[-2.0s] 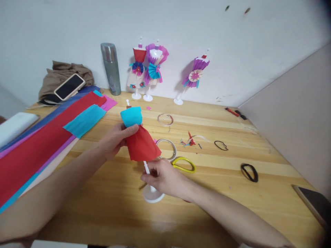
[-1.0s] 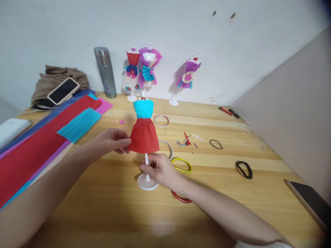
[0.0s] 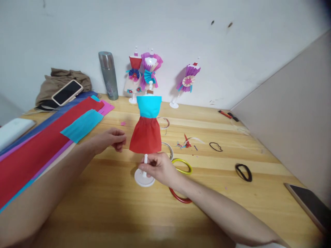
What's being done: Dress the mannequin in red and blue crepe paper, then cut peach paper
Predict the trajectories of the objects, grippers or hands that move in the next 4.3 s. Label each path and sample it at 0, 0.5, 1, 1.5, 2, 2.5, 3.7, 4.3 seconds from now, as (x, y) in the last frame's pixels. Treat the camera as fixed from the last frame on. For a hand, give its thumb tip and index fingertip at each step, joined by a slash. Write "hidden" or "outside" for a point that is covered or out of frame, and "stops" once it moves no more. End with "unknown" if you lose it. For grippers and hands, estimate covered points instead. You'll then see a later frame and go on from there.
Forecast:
mannequin in blue and red paper dress: (147, 134) (148, 105) (145, 108) stops
small turquoise crepe paper piece: (83, 125) (83, 125) (83, 125) (83, 125) (91, 120) (131, 160) (157, 146) (148, 150)
left hand: (131, 137)/(123, 146) (129, 126)/(115, 140) (130, 128)/(117, 140) (135, 147)/(128, 150) (91, 123)/(90, 122) (139, 145)/(128, 154) (144, 149)/(147, 143) (138, 146)/(134, 151)
right hand: (138, 166)/(143, 171) (138, 126)/(142, 130) (139, 130)/(140, 130) (164, 137)/(167, 143) (167, 136)/(174, 147) (163, 144)/(155, 144) (162, 132)/(165, 141) (154, 143)/(162, 152)

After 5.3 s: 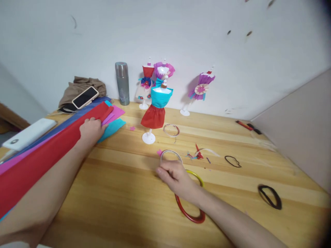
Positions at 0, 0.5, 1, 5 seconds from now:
long red crepe paper sheet: (54, 150) (53, 151) (60, 156) (65, 144)
long magenta crepe paper sheet: (114, 114) (114, 114) (54, 142) (49, 181)
left hand: (107, 123)/(100, 125) (98, 124)/(97, 124) (99, 120)/(93, 117) (90, 108)/(90, 116)
right hand: (155, 167)/(170, 179) (145, 191)/(158, 199) (142, 196)/(155, 200) (116, 217)/(115, 217)

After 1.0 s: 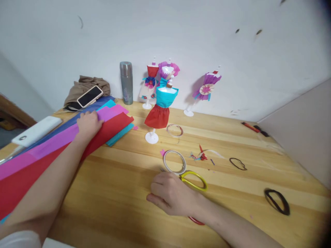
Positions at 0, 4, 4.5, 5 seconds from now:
long red crepe paper sheet: (65, 153) (71, 142) stops
long magenta crepe paper sheet: (59, 140) (58, 177) stops
long peach crepe paper sheet: hidden (114, 163) (138, 172) (173, 184)
left hand: (103, 119)/(97, 116) (95, 107)/(95, 115) unknown
right hand: (145, 196)/(157, 199) (120, 215)/(119, 214) unknown

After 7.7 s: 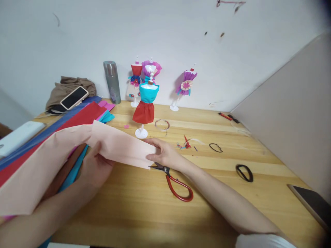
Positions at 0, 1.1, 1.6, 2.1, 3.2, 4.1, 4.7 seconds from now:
long peach crepe paper sheet: (90, 138) (105, 144) (97, 146) (105, 155) (105, 156) (105, 162) (107, 164)
thin white tape roll: (164, 153) (164, 153) (164, 153) (164, 153) (164, 153) (172, 134) (158, 140)
left hand: (102, 142)/(104, 133) (135, 155)/(137, 155) (90, 139)/(96, 134) unknown
right hand: (146, 157)/(143, 143) (169, 138)/(168, 139) (167, 146)/(163, 150) (167, 170)/(165, 176) (180, 187)/(170, 170) (182, 141)/(176, 141) (167, 144)/(161, 140)

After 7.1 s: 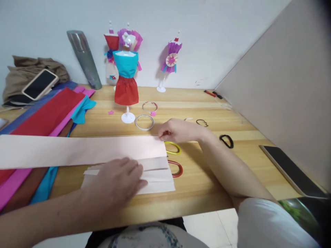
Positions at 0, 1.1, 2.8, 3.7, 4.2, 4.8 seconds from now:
long peach crepe paper sheet: (96, 154) (96, 134) (95, 137) stops
red and yellow handled scissors: (173, 158) (168, 160) (171, 131) (173, 132) (165, 136) (165, 136)
left hand: (138, 172)/(136, 173) (123, 145)/(125, 136) (124, 141)/(118, 143) (120, 155)/(123, 160) (120, 160)/(126, 166) (119, 163)/(126, 170)
right hand: (161, 139)/(162, 143) (171, 161)/(170, 155) (159, 138)/(164, 127) (163, 136)/(166, 126) (165, 140)/(163, 128) (151, 162)/(147, 160)

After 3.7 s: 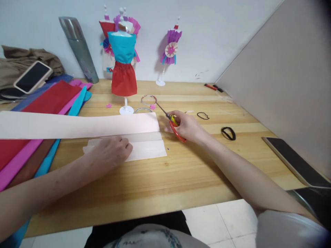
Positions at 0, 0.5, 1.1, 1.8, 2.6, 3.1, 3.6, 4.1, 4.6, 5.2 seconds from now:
red and yellow handled scissors: (173, 123) (165, 128) stops
left hand: (118, 148)/(121, 154) (118, 154)/(125, 159) (117, 156)/(124, 164) (128, 150)/(129, 157) (131, 155)/(133, 159) (121, 158)/(132, 161) (86, 169)/(111, 166) (99, 169)/(121, 160) (127, 193)/(129, 159) (125, 189)/(125, 154)
right hand: (163, 128)/(166, 118) (165, 132)/(162, 121) (151, 155)/(146, 153) (153, 156)/(149, 160) (150, 152)/(137, 151) (152, 153)/(144, 155) (157, 151)/(158, 156) (154, 153)/(139, 149) (150, 182)/(134, 158) (150, 184)/(133, 164)

